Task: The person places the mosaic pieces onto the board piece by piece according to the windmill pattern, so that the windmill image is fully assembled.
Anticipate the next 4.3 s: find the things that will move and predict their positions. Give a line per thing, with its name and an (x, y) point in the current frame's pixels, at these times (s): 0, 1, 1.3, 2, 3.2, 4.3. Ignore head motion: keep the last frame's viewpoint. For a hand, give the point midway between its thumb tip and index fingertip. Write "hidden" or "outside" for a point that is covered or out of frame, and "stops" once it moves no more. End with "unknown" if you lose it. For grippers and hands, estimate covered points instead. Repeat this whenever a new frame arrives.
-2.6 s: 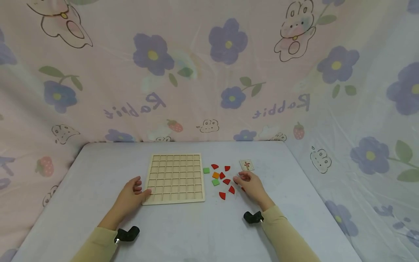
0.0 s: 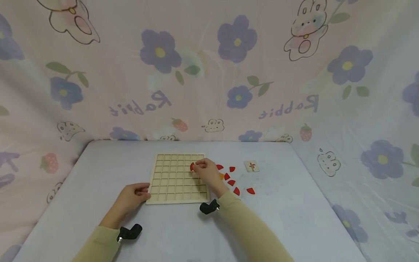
red quarter-circle mosaic piece: (192, 167) (182, 161) stops
right hand: (196, 166) (183, 162) (181, 161) (181, 162) (224, 169) (246, 184)

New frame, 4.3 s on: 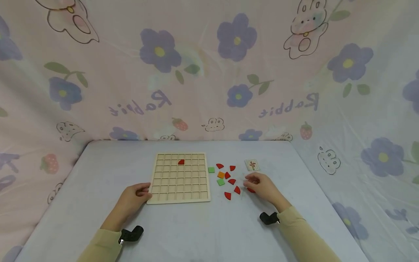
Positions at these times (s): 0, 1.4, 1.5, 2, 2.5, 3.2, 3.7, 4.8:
red quarter-circle mosaic piece: (251, 190) (251, 188) (251, 188) (238, 178) (202, 168) (181, 166) stops
right hand: (246, 183) (254, 190) (254, 190) (240, 180) (204, 169) (183, 166) (183, 166) (190, 163)

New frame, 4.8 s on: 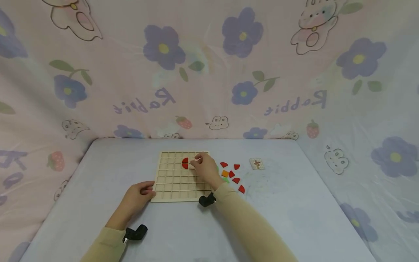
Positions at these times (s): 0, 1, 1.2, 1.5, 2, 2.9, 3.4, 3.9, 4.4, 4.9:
red quarter-circle mosaic piece: (236, 180) (236, 180) (236, 180) (236, 180) (236, 180) (236, 179) (235, 178) (220, 171) (198, 165) (192, 166)
right hand: (194, 161) (230, 174) (236, 178) (240, 181) (239, 180) (239, 182) (238, 181) (223, 171) (199, 164) (192, 165)

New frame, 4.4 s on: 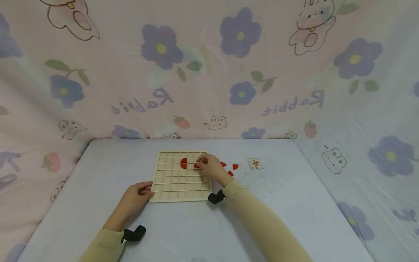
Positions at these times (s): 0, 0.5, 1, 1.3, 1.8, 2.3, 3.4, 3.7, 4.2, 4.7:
right hand: (198, 164) (191, 165) (191, 165) (192, 165) (191, 166) (202, 160) (224, 165) (223, 165) (225, 166) (218, 164)

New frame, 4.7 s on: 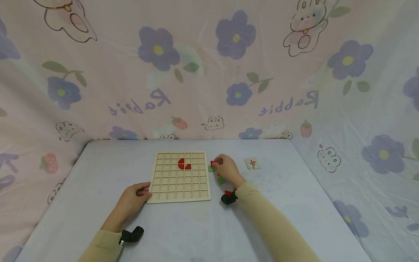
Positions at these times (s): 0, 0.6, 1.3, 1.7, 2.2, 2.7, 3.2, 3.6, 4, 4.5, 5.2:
red quarter-circle mosaic piece: (213, 163) (195, 166) stops
right hand: (215, 164) (197, 166) (196, 166) (189, 166) (190, 166) (199, 165) (224, 164) (234, 175) (239, 188) (239, 189) (238, 185)

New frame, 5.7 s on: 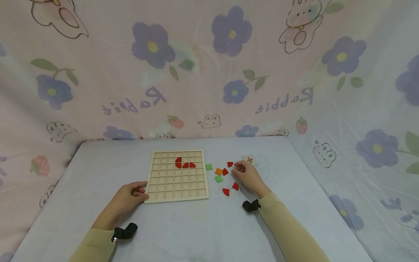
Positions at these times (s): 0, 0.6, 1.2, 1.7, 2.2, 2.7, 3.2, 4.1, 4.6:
red quarter-circle mosaic piece: (225, 172) (225, 172) (225, 172) (225, 170) (224, 169) (224, 166) (201, 166) (170, 172) (170, 173)
right hand: (235, 170) (230, 168) (228, 171) (226, 172) (226, 173) (226, 169) (203, 167) (173, 173) (171, 174)

